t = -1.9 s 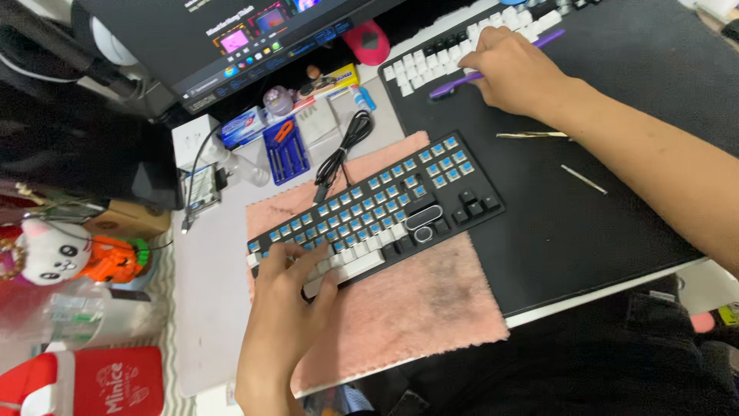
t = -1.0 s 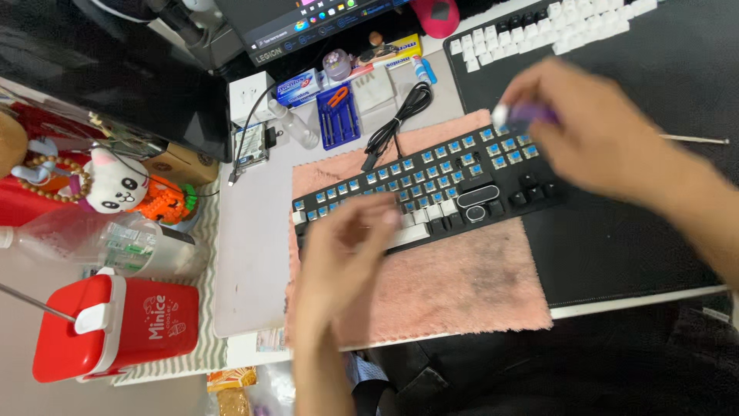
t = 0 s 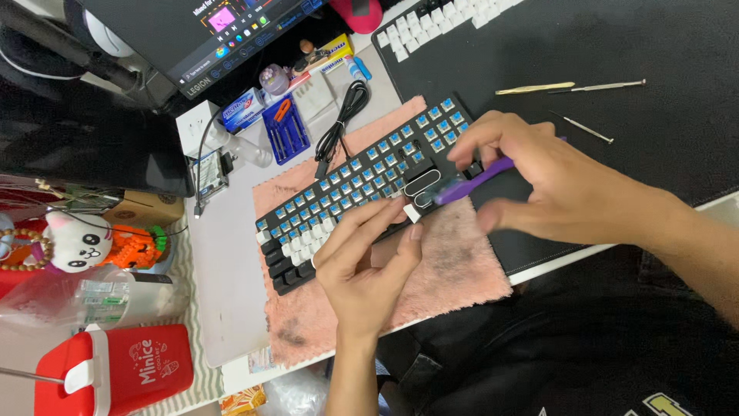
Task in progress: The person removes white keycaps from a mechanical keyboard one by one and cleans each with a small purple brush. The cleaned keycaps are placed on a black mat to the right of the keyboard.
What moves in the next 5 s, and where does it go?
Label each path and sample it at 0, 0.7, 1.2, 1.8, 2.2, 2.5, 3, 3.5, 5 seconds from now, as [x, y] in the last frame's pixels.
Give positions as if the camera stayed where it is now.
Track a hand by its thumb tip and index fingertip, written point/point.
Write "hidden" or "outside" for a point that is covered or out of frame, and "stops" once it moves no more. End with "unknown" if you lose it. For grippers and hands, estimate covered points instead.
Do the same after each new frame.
purple toothbrush: [497, 169] [504, 165] [515, 165] [500, 177] [499, 174] [510, 161] [514, 153] [517, 154] [559, 92]
white keycap: [412, 213] [424, 215] [432, 214] [422, 205] [433, 210] [433, 206] [429, 207] [432, 211] [338, 216]
left hand: [414, 226]/[399, 205] [429, 225]/[418, 200] [436, 226]/[430, 200] [429, 223]/[420, 196] [436, 221]/[431, 192] [433, 223]/[421, 197] [429, 227]/[419, 197] [436, 226]/[421, 204] [351, 219]/[338, 215]
right hand: [471, 231]/[457, 164] [450, 193]/[469, 185] [458, 189]/[477, 185] [459, 192]/[474, 188] [459, 189]/[472, 187] [458, 182]/[480, 179] [460, 177]/[478, 173] [459, 177]/[479, 177] [497, 113]/[520, 115]

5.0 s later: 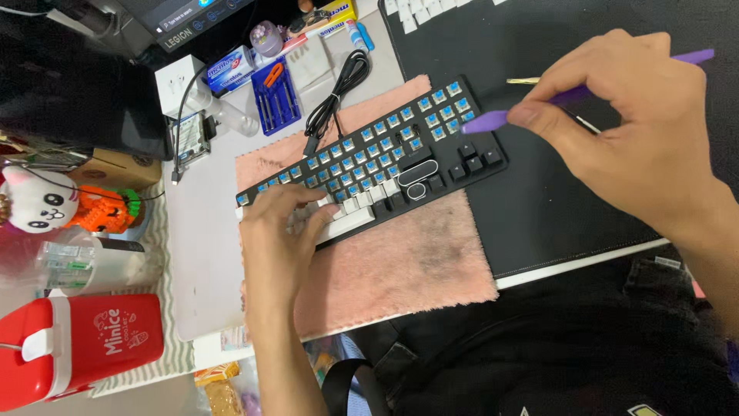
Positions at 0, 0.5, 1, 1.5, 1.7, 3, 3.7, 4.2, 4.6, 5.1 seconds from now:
purple toothbrush: [587, 90] outside outside [511, 45] [478, 158] [489, 187] [489, 189] [504, 171] [493, 181] [495, 174]
white keycap: hidden hidden hidden [454, 61] [423, 167] [404, 203] [407, 202] [409, 197] [409, 210] [411, 196]
left hand: [338, 206]/[325, 200] [335, 211]/[335, 206] [335, 215]/[339, 211] [328, 208]/[334, 199] [394, 216]/[395, 175] [414, 209]/[401, 193] [414, 215]/[399, 200] [412, 209]/[365, 211] [411, 215]/[367, 198] [413, 201]/[412, 181]
right hand: [513, 106]/[538, 111] outside/[603, 1] outside [465, 72]/[461, 55] [437, 169]/[429, 154] [463, 194]/[467, 191] [456, 202]/[463, 198] [463, 186]/[471, 185] [456, 201]/[460, 197] [455, 190]/[463, 190]

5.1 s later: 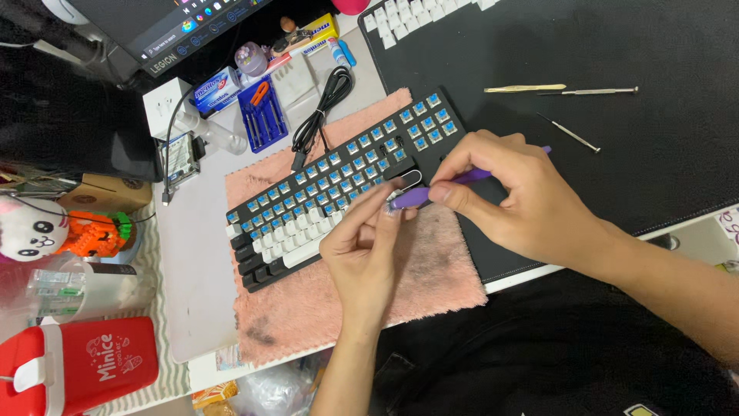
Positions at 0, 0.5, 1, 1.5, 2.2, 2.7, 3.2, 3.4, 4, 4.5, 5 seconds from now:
purple toothbrush: [469, 177] [470, 184] [471, 183] [466, 211] [344, 185] [332, 168] outside outside outside [487, 129] [505, 204]
white keycap: [393, 202] [400, 220] [407, 218] [420, 227] hidden hidden hidden hidden hidden hidden [326, 205]
white keycap: hidden hidden hidden hidden hidden hidden hidden hidden hidden [420, 136] [425, 210]
left hand: [394, 207]/[392, 187] [408, 217]/[362, 165] [407, 224]/[333, 159] [411, 237]/[353, 149] [245, 256]/[232, 225] [278, 279]/[262, 239] [326, 245]/[314, 208] [325, 246]/[316, 207] [335, 228]/[331, 213] [373, 202]/[364, 164] [424, 223]/[430, 194]
right hand: [432, 194]/[440, 193] [433, 206]/[437, 202] [435, 201]/[437, 199] [431, 226]/[408, 217] [324, 219]/[319, 211] [322, 221]/[325, 206] outside [517, 1]/outside [497, 18]/outside [426, 148]/[426, 121] [434, 206]/[421, 192]

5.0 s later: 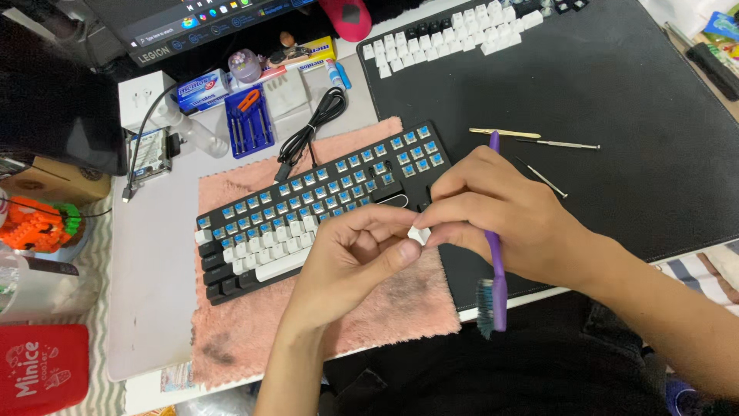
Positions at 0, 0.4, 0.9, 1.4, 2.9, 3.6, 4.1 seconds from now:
purple toothbrush: [495, 237] [512, 201] [512, 204] [520, 200] [494, 211] [502, 196] [506, 197]
white keycap: [419, 235] [407, 222] [434, 232] [439, 231] [427, 229] [427, 222] [426, 221]
left hand: [417, 247]/[424, 220] [412, 238]/[397, 216] [437, 252]/[428, 226] [443, 250]/[434, 226] [432, 257]/[421, 224] [431, 239]/[421, 212] [437, 243]/[431, 209]
right hand: [427, 232]/[418, 217] [508, 210]/[495, 201] [462, 233]/[474, 226] [460, 231]/[479, 224] [451, 238]/[464, 232] [461, 212]/[477, 214] [459, 212]/[475, 212]

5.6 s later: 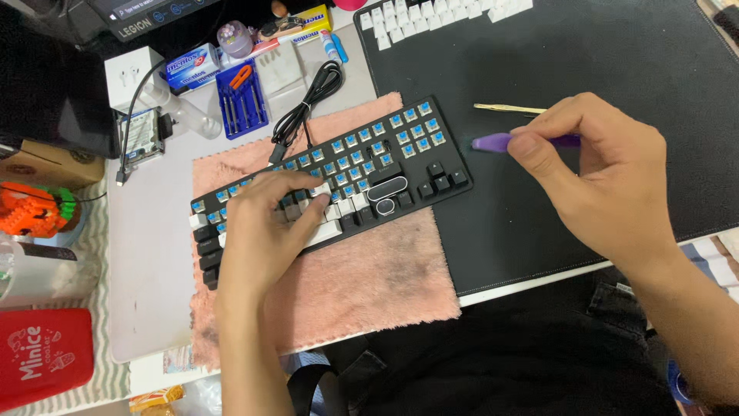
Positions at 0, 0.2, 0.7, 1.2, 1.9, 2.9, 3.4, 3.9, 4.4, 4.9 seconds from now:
purple toothbrush: [552, 141] [549, 135] [571, 37] outside [543, 13] [457, 255] [433, 225] [417, 237] [441, 211] [447, 208]
white keycap: hidden hidden hidden hidden hidden [400, 263] [338, 249] [358, 247] [362, 238] [374, 243]
left hand: [323, 198]/[322, 189] [318, 207]/[318, 195] [309, 212]/[310, 206] [306, 217]/[304, 211] [307, 228]/[308, 214] [388, 294]/[399, 264] [355, 266]/[327, 247] [376, 264]/[350, 245] [377, 252]/[353, 235] [375, 248]/[366, 236]
right hand: [515, 135]/[527, 144] [516, 129]/[529, 139] [503, 61]/[514, 21] [493, 22]/[494, 9] [497, 41]/[500, 26] [416, 252]/[409, 242] [412, 232]/[415, 225] [397, 242]/[397, 237] [417, 219]/[416, 214] [421, 215]/[424, 215]

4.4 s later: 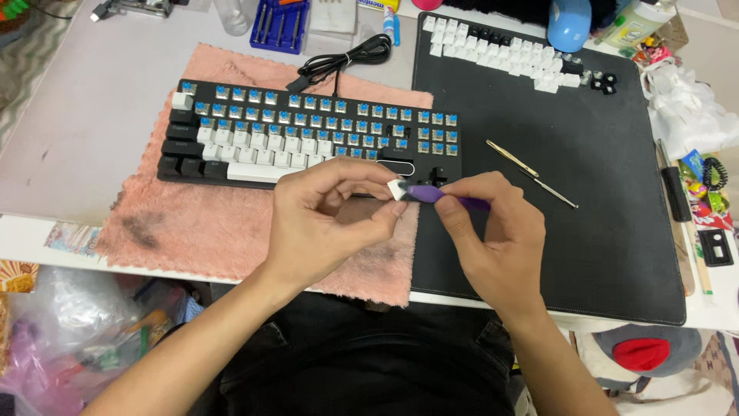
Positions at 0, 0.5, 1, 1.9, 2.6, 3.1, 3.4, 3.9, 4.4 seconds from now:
purple toothbrush: [468, 201] [477, 200] [512, 208] [531, 210] [549, 200] [568, 196] [567, 192] [600, 146] [565, 94]
white keycap: [397, 188] [406, 198] [434, 203] [454, 216] [420, 163] [349, 146] [348, 150] hidden hidden
left hand: [401, 209]/[394, 181] [402, 204]/[406, 187] [432, 218]/[436, 195] [444, 226]/[453, 202] [402, 184]/[414, 125] [344, 160]/[350, 147] [338, 158]/[350, 146] [342, 154]/[336, 152] [348, 153]/[341, 146]
right hand: [443, 199]/[444, 194] [449, 197]/[454, 197] [474, 202]/[480, 207] [506, 202]/[509, 201] [520, 189]/[522, 188] [540, 180]/[546, 182] [540, 178]/[544, 179] [555, 130]/[567, 116] [530, 84]/[546, 77]

